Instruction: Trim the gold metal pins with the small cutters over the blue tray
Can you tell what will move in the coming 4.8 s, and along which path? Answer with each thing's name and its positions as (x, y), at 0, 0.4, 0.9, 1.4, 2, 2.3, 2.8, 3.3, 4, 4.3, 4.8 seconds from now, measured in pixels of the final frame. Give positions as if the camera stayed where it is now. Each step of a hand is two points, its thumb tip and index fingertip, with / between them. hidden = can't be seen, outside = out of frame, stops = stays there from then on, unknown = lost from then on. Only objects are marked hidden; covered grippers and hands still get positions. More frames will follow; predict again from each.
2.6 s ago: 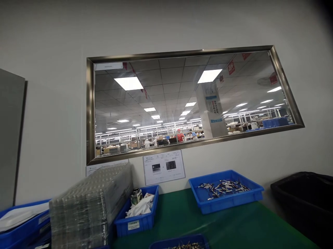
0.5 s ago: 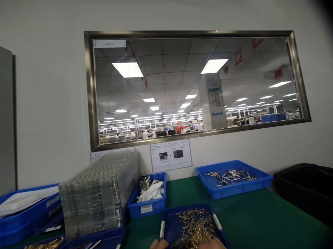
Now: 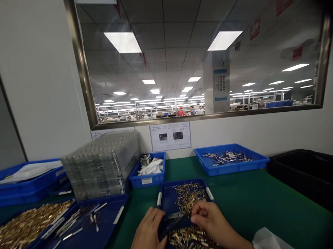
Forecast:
small blue-handled cutters: (170, 221) (176, 235) (176, 236) (179, 237) (180, 245) (182, 247) (179, 241) (175, 231) (174, 232) (176, 237) (178, 238)
left hand: (158, 235)/(167, 217) (171, 244)/(173, 245) (176, 247)/(175, 247) (178, 247)/(178, 247) outside outside outside (170, 241)/(171, 242) (169, 243)/(172, 244) (172, 248)/(174, 248) outside
right hand: (193, 220)/(194, 220) (194, 215)/(190, 220) (192, 223)/(189, 231) (198, 228)/(195, 235) (202, 237)/(201, 241) (202, 240)/(202, 245) (198, 218)/(197, 226) outside/(194, 248) (201, 231)/(193, 239) (196, 223)/(193, 225) (194, 223)/(195, 232)

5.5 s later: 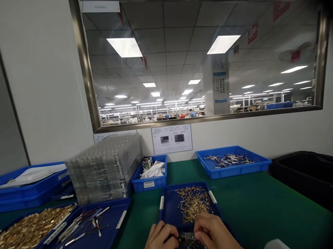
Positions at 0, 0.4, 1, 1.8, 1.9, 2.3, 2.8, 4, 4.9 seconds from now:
small blue-handled cutters: hidden hidden (184, 239) (187, 243) (185, 246) (183, 244) (183, 245) (168, 219) (180, 237)

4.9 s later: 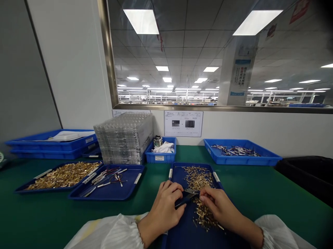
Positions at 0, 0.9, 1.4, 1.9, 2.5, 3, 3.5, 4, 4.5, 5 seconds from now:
small blue-handled cutters: (186, 196) (189, 202) (190, 202) (190, 199) (194, 203) (185, 195) (185, 195) (185, 196) (186, 199) (189, 202)
left hand: (183, 204)/(183, 204) (186, 209)/(187, 210) (187, 209)/(188, 209) (188, 208)/(188, 207) (189, 214)/(190, 216) (183, 202)/(183, 204) (182, 202)/(182, 203) (182, 203)/(183, 205) (184, 206)/(184, 207) (187, 210)/(188, 210)
right hand: (202, 196)/(201, 203) (205, 198)/(198, 197) (204, 200)/(202, 206) (206, 195)/(207, 200) (208, 206)/(206, 211) (209, 202)/(202, 190) (203, 206)/(200, 210) (202, 212)/(196, 205) (205, 197)/(198, 200) (206, 199)/(195, 195)

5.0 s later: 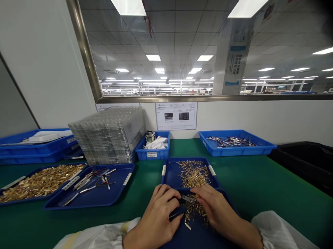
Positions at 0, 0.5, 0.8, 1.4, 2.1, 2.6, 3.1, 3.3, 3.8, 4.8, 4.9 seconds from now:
small blue-handled cutters: (182, 203) (182, 205) (184, 203) (184, 203) (188, 209) (179, 196) (182, 204) (182, 204) stops
left hand: (180, 212)/(181, 213) (181, 213)/(182, 214) (183, 211)/(184, 213) (184, 212)/(184, 212) (185, 219)/(185, 221) (177, 203)/(177, 206) (180, 212)/(180, 213) (181, 213)/(181, 214) stops
right hand: (201, 198)/(189, 195) (200, 199)/(197, 205) (204, 199)/(202, 205) (204, 197)/(205, 204) (205, 210)/(206, 216) (200, 198)/(194, 194) (199, 196)/(198, 203) (200, 197)/(198, 204) (201, 198)/(196, 204) (203, 199)/(203, 205) (204, 201)/(204, 207)

